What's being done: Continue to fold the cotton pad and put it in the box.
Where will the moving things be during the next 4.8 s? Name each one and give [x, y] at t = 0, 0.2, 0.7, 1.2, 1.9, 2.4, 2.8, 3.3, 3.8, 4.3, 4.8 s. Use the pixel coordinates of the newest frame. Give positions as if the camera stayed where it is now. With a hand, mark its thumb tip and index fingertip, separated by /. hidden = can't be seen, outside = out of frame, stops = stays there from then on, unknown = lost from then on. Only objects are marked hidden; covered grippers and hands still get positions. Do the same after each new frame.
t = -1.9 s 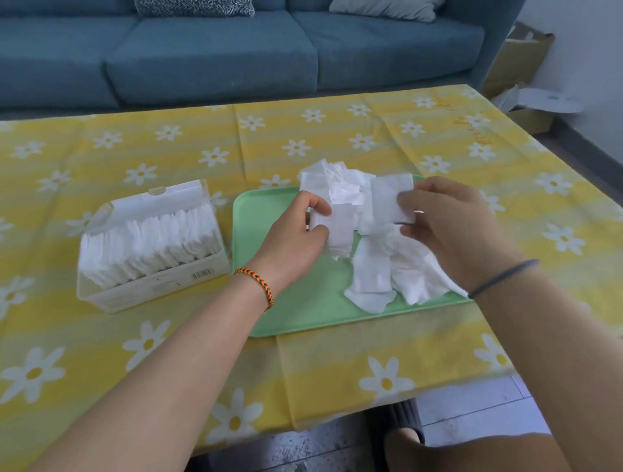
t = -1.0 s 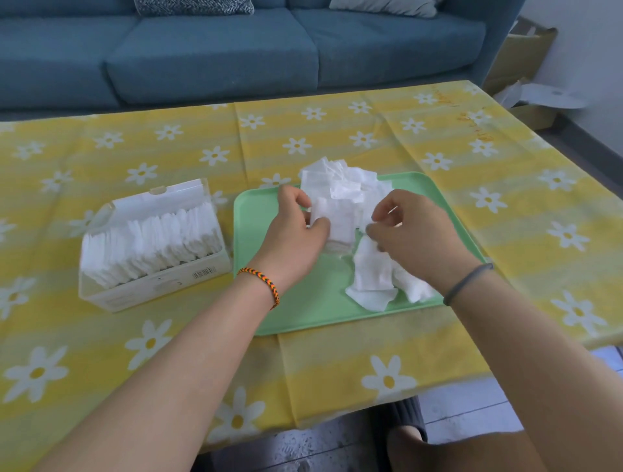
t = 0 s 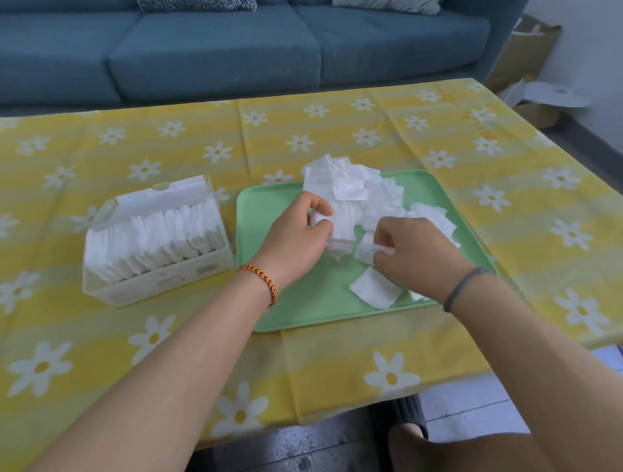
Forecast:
first stack of white cotton pads: [338, 228] [336, 227] [332, 234] [338, 227] [333, 228] [330, 227] [329, 238] [333, 237] [336, 235] [330, 228] [327, 231]
white cotton pad: [370, 250] [376, 242] [354, 219] [345, 215] hidden hidden hidden hidden hidden hidden hidden
white cotton pad: hidden hidden [371, 257] [371, 257] [368, 247] [380, 232] [340, 228] [339, 225] [337, 225] hidden hidden
left hand: [322, 223]/[330, 213] [322, 222]/[329, 212] [327, 194]/[336, 218] [337, 214]/[333, 210] [307, 219]/[321, 217] [322, 236]/[326, 214] [316, 215]/[337, 215] [321, 223]/[334, 216] [328, 221]/[334, 218] [307, 219]/[315, 216] [319, 237]/[319, 222]
right hand: [382, 247]/[380, 245] [387, 220]/[386, 213] [364, 221]/[347, 215] [358, 218]/[360, 213] [385, 271]/[360, 267] [384, 223]/[387, 206] [348, 227]/[355, 196] [353, 219]/[361, 195] [354, 218]/[359, 198] [371, 280]/[369, 264] [373, 275]/[375, 272]

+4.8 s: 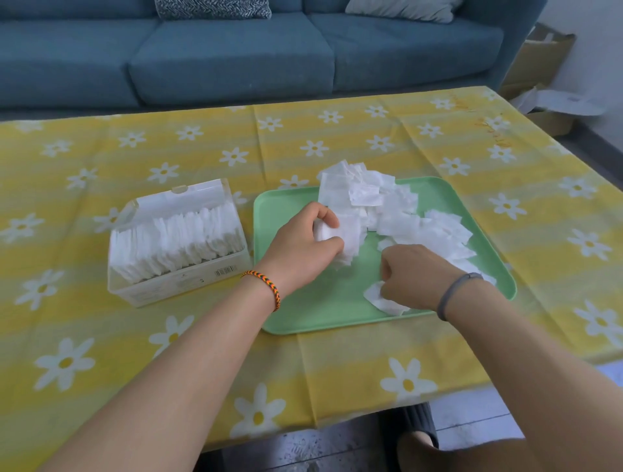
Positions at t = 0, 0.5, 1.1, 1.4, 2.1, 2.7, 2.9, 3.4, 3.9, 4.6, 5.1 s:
first stack of white cotton pads: [345, 236] [334, 235] [321, 234] [307, 217] [264, 213] [249, 204] [244, 206] [226, 198] [209, 212] [185, 214] [185, 218]
white cotton pad: [383, 298] [351, 214] [320, 215] hidden hidden hidden hidden hidden hidden hidden hidden
left hand: [336, 242]/[336, 227] [319, 220]/[333, 222] [309, 221]/[315, 216] [292, 212]/[287, 200] [231, 213]/[196, 202] [193, 233]/[208, 206] [193, 233]/[219, 219] [215, 235]/[214, 234] [198, 226]/[207, 223] [196, 230]/[200, 222] [197, 228]/[181, 218]
right hand: [389, 281]/[390, 278] [358, 219]/[360, 198] [327, 225]/[339, 208] [303, 211]/[312, 213] [257, 198]/[269, 199] [244, 194]/[263, 176] [243, 193]/[261, 176] [217, 202]/[236, 177] [205, 214]/[215, 181] [186, 231]/[183, 210] [188, 220]/[190, 184]

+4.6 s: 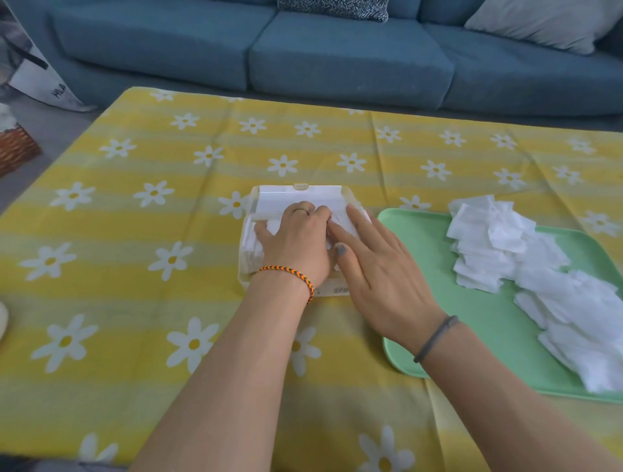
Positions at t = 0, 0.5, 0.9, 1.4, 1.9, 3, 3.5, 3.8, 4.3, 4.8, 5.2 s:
first stack of white cotton pads: [338, 224] [339, 228] [356, 227] hidden hidden hidden hidden hidden hidden hidden hidden
left hand: [326, 237]/[330, 229] [330, 236]/[322, 223] [332, 244]/[339, 232] [331, 238]/[341, 256] [336, 242]/[341, 240] [343, 236]/[330, 207] [312, 270]/[299, 215] [311, 263]/[295, 219] [309, 251]/[304, 217] [298, 225]/[296, 234] [364, 224]/[360, 223]
right hand: [344, 244]/[329, 217] [348, 232]/[349, 194] [379, 221]/[379, 202] [353, 241]/[345, 226] [351, 240]/[344, 221] [360, 243]/[347, 237] [350, 248]/[372, 280] [338, 260]/[341, 274] [335, 256]/[327, 247] [332, 255]/[330, 239] [417, 237]/[412, 221]

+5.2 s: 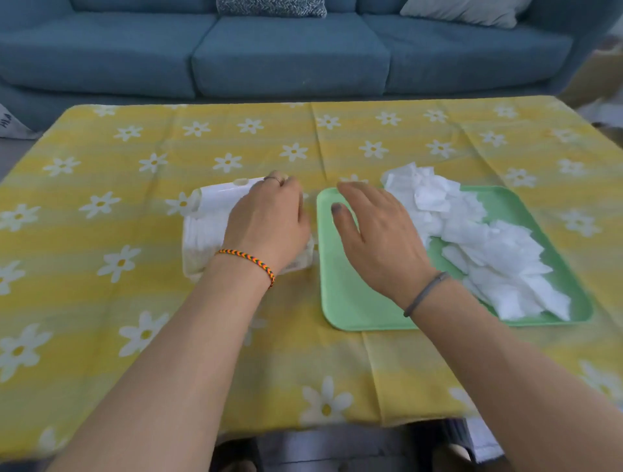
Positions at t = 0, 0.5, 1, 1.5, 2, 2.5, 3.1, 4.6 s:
second stack of white cotton pads: hidden hidden [529, 256] [477, 252] [453, 250] [448, 245] [458, 221] [436, 223]
left hand: [295, 202]/[294, 202] [448, 273]/[443, 254] [484, 266]/[478, 220] [454, 241]/[456, 244] [436, 230]/[444, 223] [407, 227]/[437, 223] [438, 210]/[451, 215] [410, 212]/[428, 205]
right hand: [337, 205]/[340, 194] [503, 281]/[486, 261] [512, 256]/[513, 248] [494, 251]/[492, 234] [468, 270]/[459, 235] [481, 269]/[466, 251] [466, 238]/[473, 232] [476, 206]/[480, 209]

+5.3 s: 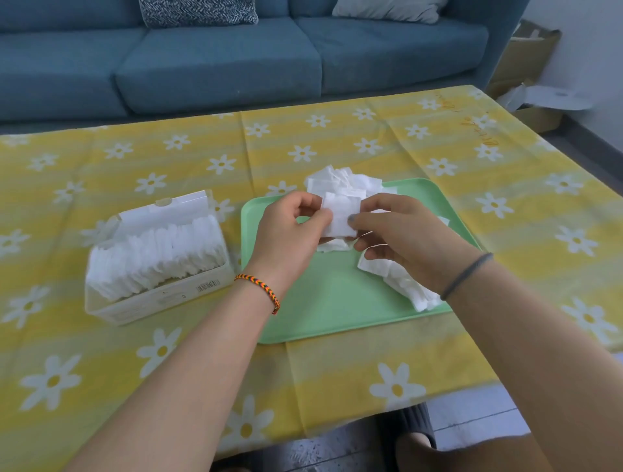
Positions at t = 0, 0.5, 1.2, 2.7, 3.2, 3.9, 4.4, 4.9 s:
second stack of white cotton pads: [340, 215] [339, 224] [347, 228] [337, 244] [338, 248] [351, 249] [366, 249] [368, 243]
white cotton pad: [375, 264] [375, 264] [375, 264] [373, 259] [371, 259] [374, 246] [374, 243] hidden
left hand: [330, 211]/[330, 206] [334, 212]/[327, 210] [347, 208]/[340, 214] [324, 248]/[339, 228] [320, 240]/[339, 226] [332, 241]/[360, 235] [361, 239]/[364, 234] [352, 240]/[347, 226]
right hand: [349, 222]/[350, 219] [390, 225]/[381, 229] [359, 219]/[361, 219] [379, 269]/[372, 242] [382, 296]/[373, 286] [378, 245]/[384, 224] [381, 242]/[391, 222] [417, 240]/[416, 227]

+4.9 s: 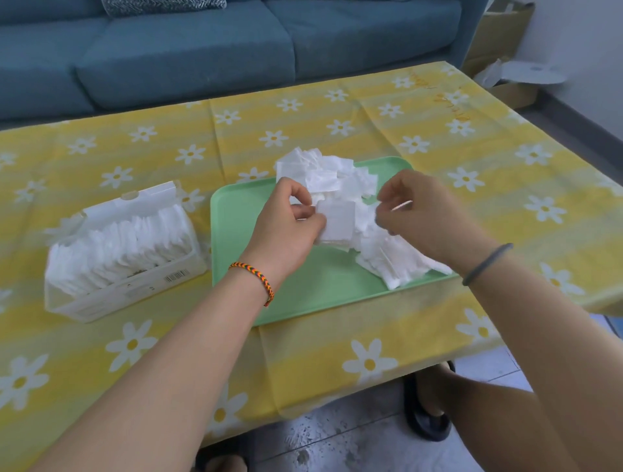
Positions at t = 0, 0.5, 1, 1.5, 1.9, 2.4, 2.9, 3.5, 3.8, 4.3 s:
second stack of white cotton pads: [335, 222] [341, 231] [346, 233] [352, 233] [344, 224] [340, 228] [343, 232] [342, 233] [343, 230] [344, 224]
white cotton pad: [375, 248] [377, 251] [374, 214] [359, 224] hidden hidden hidden hidden hidden hidden
white cotton pad: hidden hidden hidden hidden [386, 262] [386, 259] [376, 215] [364, 216] [360, 218] [356, 212]
left hand: [319, 220]/[312, 205] [332, 224]/[340, 218] [326, 230]/[351, 218] [350, 216]/[352, 218] [327, 220]/[322, 208] [323, 223]/[335, 212] [332, 216]/[350, 215] [346, 208]/[351, 218] [343, 207]/[347, 212] [342, 207]/[339, 203]
right hand: [384, 216]/[382, 203] [383, 256]/[389, 246] [382, 210]/[383, 190] [362, 222]/[371, 202] [401, 234]/[393, 223] [396, 264]/[373, 246] [382, 216]/[388, 198] [376, 216]/[381, 211] [372, 225]/[379, 216] [367, 221]/[372, 217]

